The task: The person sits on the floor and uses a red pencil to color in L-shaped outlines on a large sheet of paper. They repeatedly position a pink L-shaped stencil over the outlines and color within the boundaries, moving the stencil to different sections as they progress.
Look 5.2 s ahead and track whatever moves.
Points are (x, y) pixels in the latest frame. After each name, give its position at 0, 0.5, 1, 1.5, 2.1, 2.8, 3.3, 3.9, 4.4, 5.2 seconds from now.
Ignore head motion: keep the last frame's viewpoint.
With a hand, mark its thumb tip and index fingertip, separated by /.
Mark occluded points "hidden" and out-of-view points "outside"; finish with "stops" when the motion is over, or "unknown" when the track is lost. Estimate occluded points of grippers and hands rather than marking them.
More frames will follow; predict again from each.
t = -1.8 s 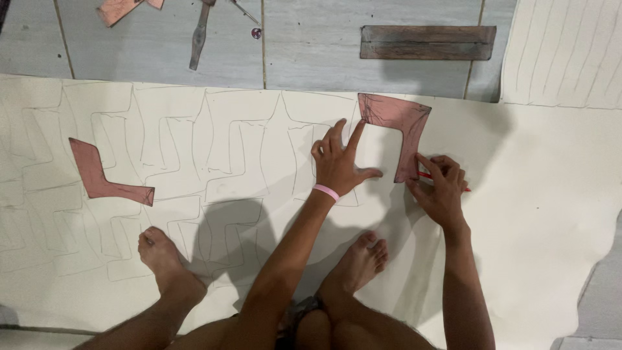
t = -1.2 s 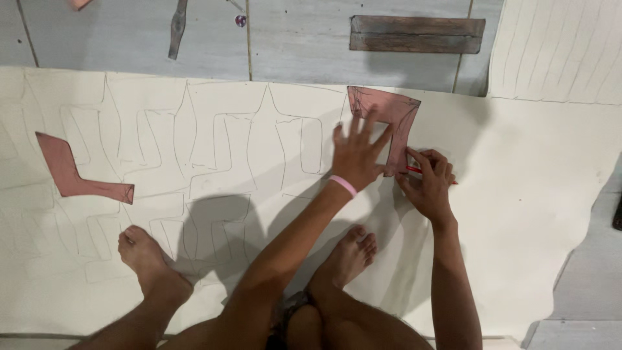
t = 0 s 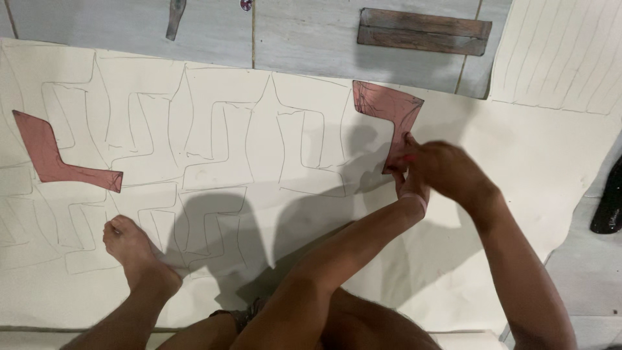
pink L-shaped stencil: (403, 110) (365, 94) (374, 98) (401, 105) (407, 107) (328, 172) (360, 195) (363, 187) stops
red pen: (408, 158) (364, 105) (384, 74) (452, 108) (416, 195) (461, 224) (415, 211) (416, 205) stops
left hand: (389, 166)/(403, 154) (407, 153)/(408, 124) (400, 153)/(411, 118) (403, 145)/(407, 122) (398, 150)/(408, 134) (338, 114)/(327, 117) (343, 194)/(344, 165) (350, 193)/(351, 158) stops
right hand: (417, 166)/(408, 162) (372, 116)/(370, 107) (380, 78)/(371, 72) (453, 111)/(449, 103) (416, 199)/(414, 188) (459, 219)/(450, 212) (396, 218)/(410, 200) (402, 207)/(411, 193) stops

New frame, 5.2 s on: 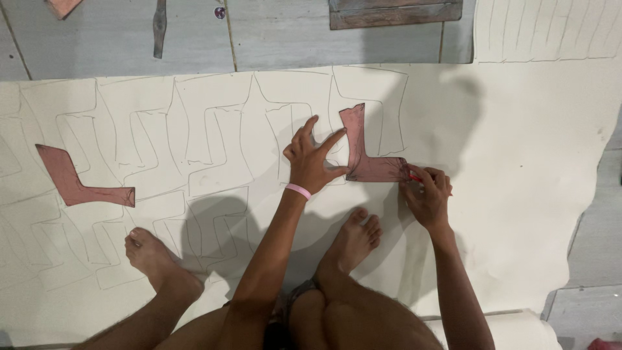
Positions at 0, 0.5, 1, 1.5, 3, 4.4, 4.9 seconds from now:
pink L-shaped stencil: (361, 166) (360, 166) (361, 166) (355, 135) (362, 165) (363, 160) (478, 106)
red pen: (418, 179) (416, 178) (418, 178) (368, 170) (384, 175) (469, 208) (465, 250)
left hand: (348, 174)/(344, 136) (349, 176)/(344, 136) (350, 177)/(345, 134) (366, 177)/(369, 154) (353, 166)/(363, 161) (352, 174)/(355, 147) (461, 149)/(434, 126)
right hand: (402, 185)/(409, 167) (404, 184)/(410, 168) (403, 185)/(410, 168) (369, 176)/(357, 166) (383, 172)/(372, 153) (471, 214)/(464, 201) (460, 250)/(469, 241)

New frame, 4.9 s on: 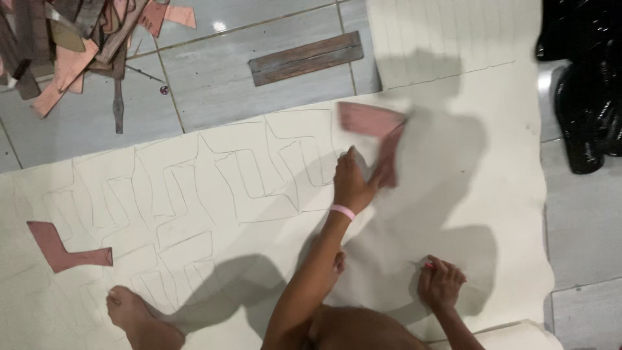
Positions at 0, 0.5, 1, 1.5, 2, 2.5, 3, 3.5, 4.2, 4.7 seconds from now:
pink L-shaped stencil: (388, 126) (401, 130) (401, 130) (386, 107) (379, 100) stops
red pen: (431, 265) (436, 264) (442, 263) (427, 146) (419, 137) stops
left hand: (381, 167)/(355, 151) (357, 217)/(359, 207) (435, 297)/(429, 280) (387, 202)/(380, 192) (360, 139)/(336, 110) (360, 139)/(333, 110) (359, 139)/(333, 111) (359, 139)/(333, 110) (359, 139)/(332, 111) (363, 142)/(331, 112)
right hand: (427, 266)/(432, 255) (403, 299)/(407, 281) (414, 263)/(433, 240) (393, 170)/(397, 130) (393, 164)/(394, 129) stops

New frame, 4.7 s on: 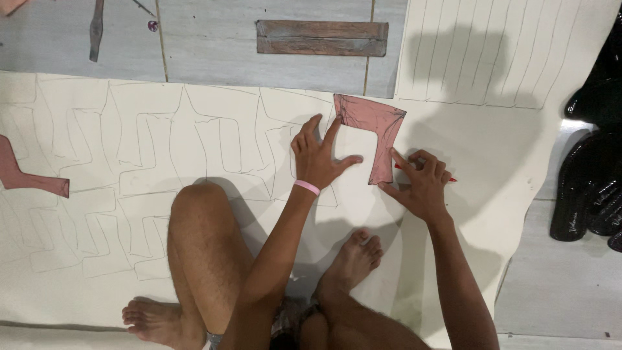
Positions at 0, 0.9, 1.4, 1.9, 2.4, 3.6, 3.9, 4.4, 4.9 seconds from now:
pink L-shaped stencil: (387, 122) (374, 119) (379, 119) (366, 111) (362, 112) (386, 120) (386, 120) (311, 194) (347, 204)
red pen: (416, 168) (394, 170) (382, 172) (367, 137) (350, 79) (393, 207) (415, 197) (449, 226) (403, 213)
left hand: (361, 161)/(338, 119) (390, 170)/(394, 150) (382, 168)/(388, 147) (399, 172)/(386, 169) (384, 152)/(382, 136) (370, 170)/(384, 136) (372, 172)/(390, 144) (312, 131)/(309, 138) (330, 201)/(329, 171)
right hand: (381, 188)/(393, 155) (448, 125)/(454, 114) (389, 184)/(384, 181) (370, 140)/(371, 132) (353, 86)/(345, 84) (399, 210)/(386, 196) (412, 199)/(407, 186) (439, 219)/(433, 215) (386, 223)/(396, 204)

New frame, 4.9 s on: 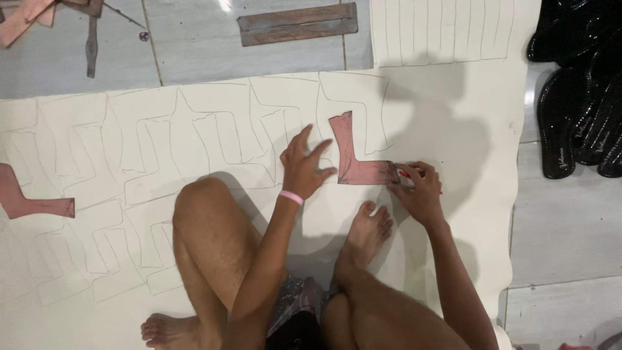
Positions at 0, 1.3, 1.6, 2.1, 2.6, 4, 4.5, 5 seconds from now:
pink L-shaped stencil: (351, 169) (353, 164) (353, 164) (352, 165) (352, 165) (351, 156) (365, 151) (355, 160)
red pen: (405, 174) (405, 175) (404, 174) (404, 177) (403, 176) (350, 128) (363, 97) (373, 171)
left hand: (333, 174)/(328, 144) (342, 171)/(337, 137) (341, 171)/(337, 137) (340, 173)/(338, 138) (341, 172)/(338, 138) (343, 174)/(359, 154) (361, 142)/(358, 137) (347, 153)/(345, 152)
right hand: (390, 188)/(397, 166) (393, 181)/(398, 163) (393, 181)/(398, 163) (394, 184)/(398, 164) (393, 184)/(397, 166) (352, 141)/(347, 130) (360, 98)/(357, 101) (373, 163)/(368, 157)

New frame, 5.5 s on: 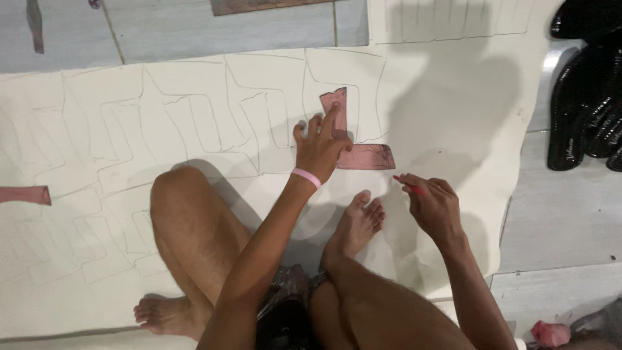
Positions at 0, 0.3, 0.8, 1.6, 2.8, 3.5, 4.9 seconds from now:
pink L-shaped stencil: (352, 155) (351, 154) (344, 153) (441, 81) (437, 72) (439, 72) (442, 68)
red pen: (412, 188) (351, 188) (429, 181) (452, 138) (442, 135) (448, 137) (447, 134)
left hand: (337, 152)/(344, 152) (334, 150)/(344, 150) (331, 157)/(344, 133) (400, 128)/(397, 92) (402, 120)/(395, 82) (392, 110)/(393, 81) (392, 110)/(398, 83)
right hand: (407, 187)/(403, 178) (354, 193)/(346, 183) (432, 179)/(426, 175) (426, 153)/(447, 123) (419, 147)/(439, 119) (427, 146)/(444, 118) (438, 138)/(449, 113)

